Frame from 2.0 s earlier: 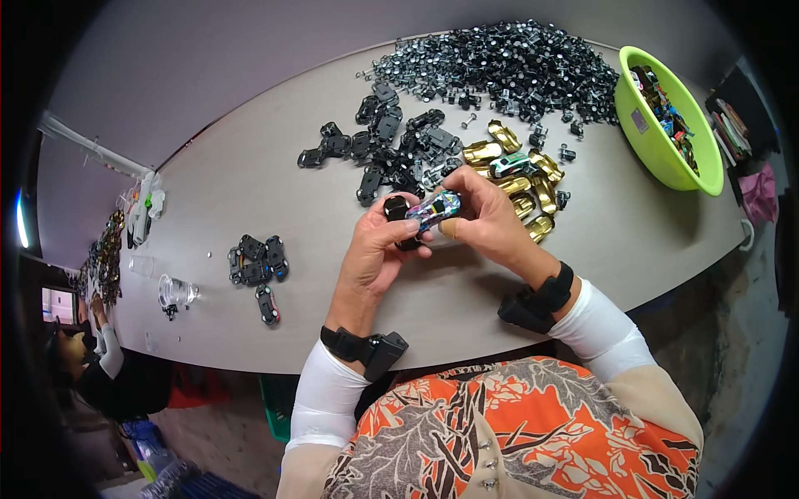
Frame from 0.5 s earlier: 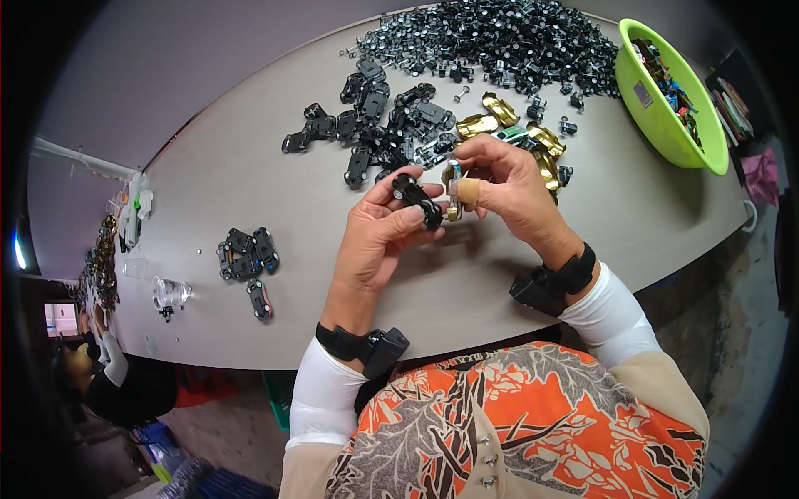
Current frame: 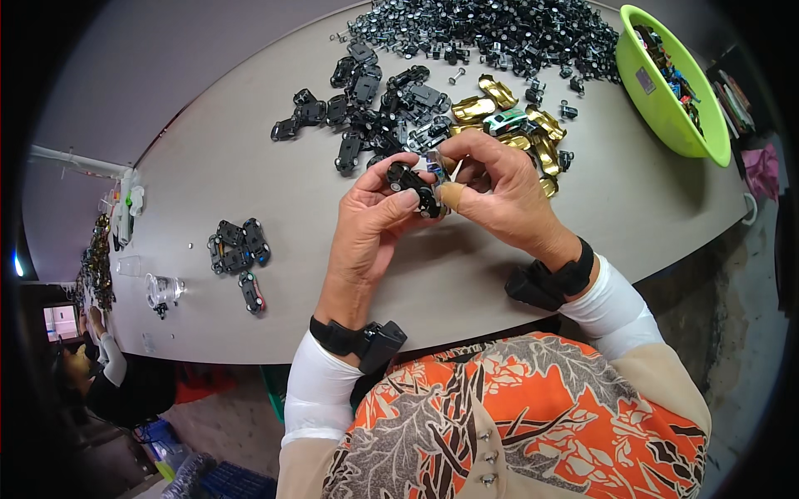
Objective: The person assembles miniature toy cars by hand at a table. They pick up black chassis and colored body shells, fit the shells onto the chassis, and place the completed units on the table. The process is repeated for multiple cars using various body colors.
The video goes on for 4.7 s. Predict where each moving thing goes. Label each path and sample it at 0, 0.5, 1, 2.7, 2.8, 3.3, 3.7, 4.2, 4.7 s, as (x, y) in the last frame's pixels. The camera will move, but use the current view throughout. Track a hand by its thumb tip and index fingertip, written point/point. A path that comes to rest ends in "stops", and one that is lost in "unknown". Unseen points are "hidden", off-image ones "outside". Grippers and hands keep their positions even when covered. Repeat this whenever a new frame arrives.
black toy car chassis: (413, 188) (420, 194) (421, 195) (434, 207) (434, 207) (421, 197) (422, 214) (428, 210) (412, 201)
blue and silver patterned car shell: (436, 175) (428, 186) (427, 185) (441, 204) (443, 204) hidden hidden hidden hidden
left hand: (418, 195)/(412, 156) (429, 206)/(423, 167) (436, 205)/(431, 162) (451, 224)/(455, 195) (451, 227)/(451, 193) (451, 223)/(442, 186) (444, 228)/(443, 213) (443, 224)/(442, 206) (420, 193)/(424, 171)
right hand: (447, 187)/(442, 163) (443, 194)/(432, 167) (441, 202)/(432, 176) (449, 196)/(450, 171) (449, 199)/(446, 165) (461, 190)/(466, 192) (460, 203)/(463, 203) (454, 206)/(450, 201) (460, 186)/(457, 180)

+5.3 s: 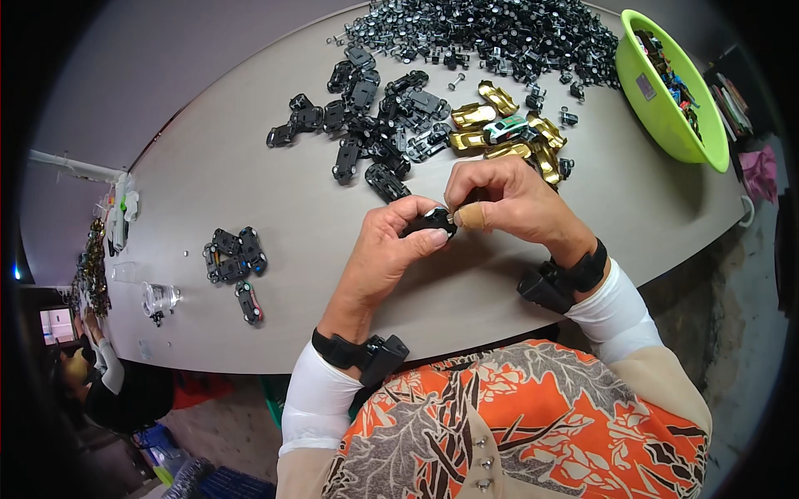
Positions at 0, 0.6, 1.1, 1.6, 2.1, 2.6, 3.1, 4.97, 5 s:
black toy car chassis: (429, 225) (420, 228) (328, 249) (384, 250) (398, 255) (309, 247) (246, 241) stops
black toy car chassis: (346, 160) (346, 160) (346, 160) (346, 160) (346, 160) (346, 160) (336, 157) (417, 204) (416, 203)
yellow patterned car shell with gold interior: hidden hidden (471, 142) (471, 142) (471, 142) (471, 142) hidden (433, 197) (432, 196)
left hand: (444, 233)/(448, 218) (434, 235)/(436, 226) (337, 247)/(336, 232) (399, 247)/(397, 230) (413, 255)/(412, 241) (276, 211)/(260, 192) (353, 163)/(342, 145) (409, 201)/(419, 168) (410, 201)/(420, 167)
right hand: (464, 218)/(456, 212) (448, 225)/(446, 224) (498, 146)/(494, 139) (435, 230)/(433, 229) (429, 247)/(426, 243) (492, 149)/(488, 143) (457, 147)/(445, 138) (447, 204)/(436, 168) (448, 205)/(438, 168)

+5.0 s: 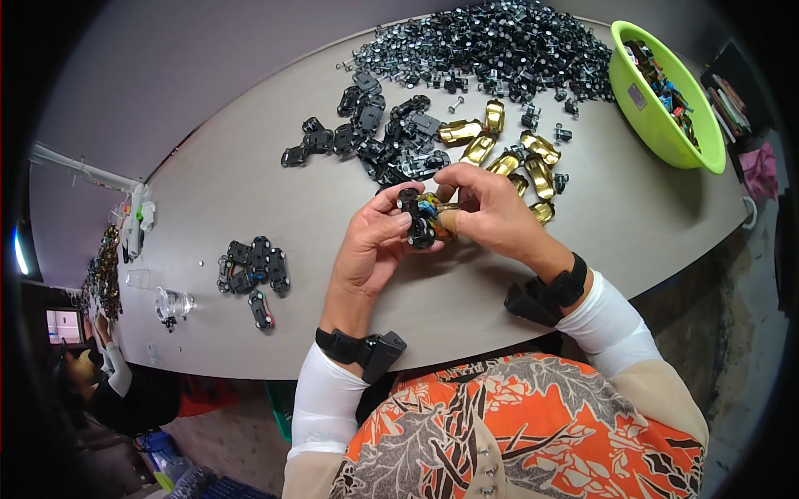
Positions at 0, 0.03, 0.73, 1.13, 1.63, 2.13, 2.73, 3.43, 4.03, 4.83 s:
yellow patterned car shell with gold interior: (432, 212) (431, 211) (424, 196) (440, 197) (420, 219) (425, 204) (445, 202) (427, 206) (432, 208) (430, 219)
left hand: (410, 216)/(420, 187) (411, 216)/(420, 186) (408, 215)/(409, 178) (423, 226)/(416, 185) (409, 217)/(423, 194) (430, 227)/(415, 188) (397, 208)/(401, 179) (423, 224)/(414, 184) (425, 220)/(425, 188) (427, 232)/(428, 213)
right hand: (445, 219)/(435, 186) (446, 220)/(436, 186) (455, 195)/(454, 185) (438, 208)/(440, 187) (450, 221)/(430, 211) (438, 208)/(442, 202) (448, 214)/(448, 165) (440, 221)/(435, 188) (440, 223)/(431, 200) (460, 208)/(460, 210)

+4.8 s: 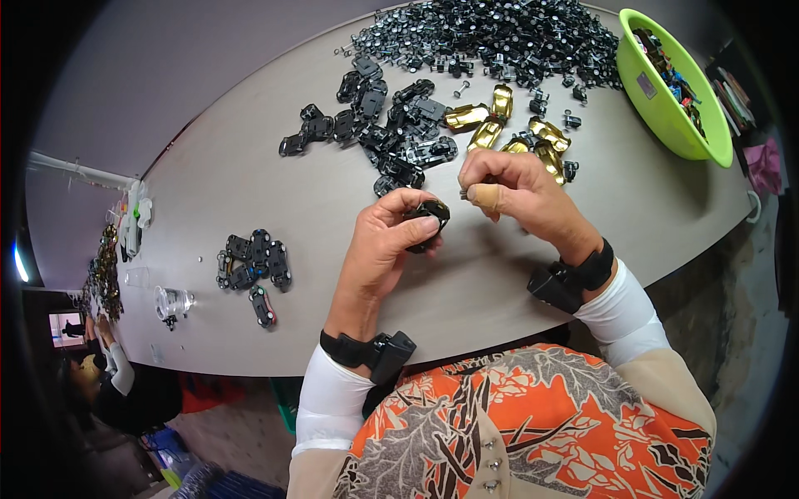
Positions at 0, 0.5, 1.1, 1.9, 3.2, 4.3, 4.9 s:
black toy car chassis: (426, 223) (434, 228) (417, 207) (436, 229) (275, 276) stops
black toy car chassis: (388, 187) (388, 187) (388, 187) (388, 187) (398, 194) (400, 222) (412, 219)
white and green car shell: hidden hidden hidden hidden (465, 200) (449, 202) (420, 207)
left hand: (436, 222)/(436, 202) (449, 233)/(449, 222) (412, 206)/(409, 187) (448, 240)/(449, 223) (383, 212)/(398, 182) (402, 229)/(401, 198) (417, 221)/(410, 187)
right hand: (470, 198)/(470, 199) (460, 223)/(452, 216) (465, 195)/(456, 184) (470, 225)/(461, 217) (477, 187)/(467, 169) (459, 215)/(456, 195) (438, 225)/(433, 209)

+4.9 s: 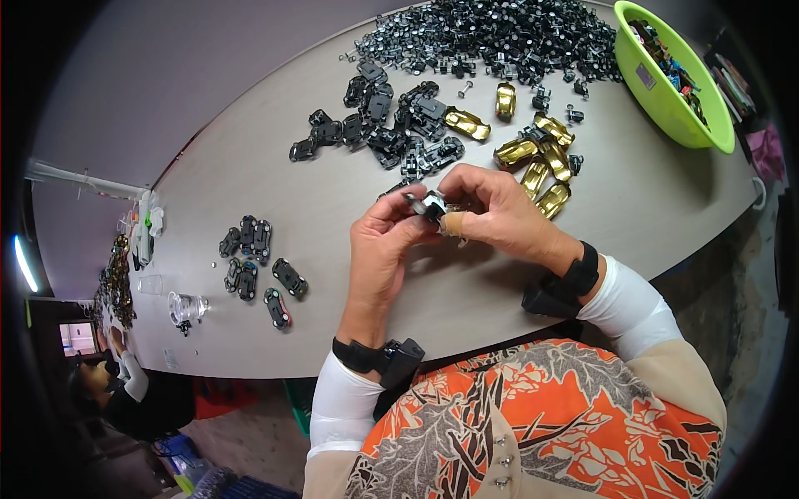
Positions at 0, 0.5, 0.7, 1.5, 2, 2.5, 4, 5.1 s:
black toy car chassis: (422, 217) (412, 207) (418, 209) (427, 214) (429, 218) (431, 215) (419, 220) (433, 244)
white and green car shell: (429, 206) (460, 192) (454, 198) (434, 211) (435, 215) (435, 211) hidden hidden
left hand: (427, 219)/(419, 186) (395, 202)/(407, 185) (399, 207)/(411, 185) (430, 227)/(429, 194) (426, 225)/(428, 193) (436, 223)/(438, 194) (415, 215)/(404, 192) (446, 249)/(446, 239)
right hand: (447, 222)/(441, 207) (461, 197)/(462, 163) (456, 206)/(460, 169) (447, 227)/(434, 194) (450, 230)/(433, 201) (447, 228)/(436, 203) (463, 239)/(450, 235) (459, 238)/(454, 235)

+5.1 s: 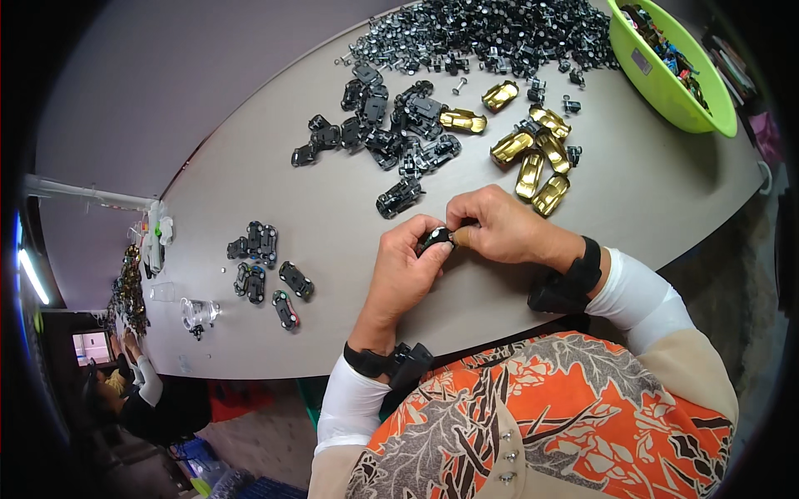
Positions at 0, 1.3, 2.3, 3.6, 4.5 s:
black toy car chassis: (433, 241) (297, 256) stops
black toy car chassis: (399, 197) (413, 199) (416, 204) (428, 196) (439, 197)
blue and red car shell with gold interior: (462, 121) (456, 227) (436, 175) (439, 176) (440, 186)
left hand: (448, 245)/(448, 235) (436, 211)/(424, 191) (446, 196)/(435, 184) (428, 192)/(417, 170) (447, 193)/(444, 167)
right hand: (460, 234)/(456, 231) (469, 228)/(465, 223) (445, 180)/(447, 163) (446, 194)/(447, 165) (450, 193)/(442, 177)

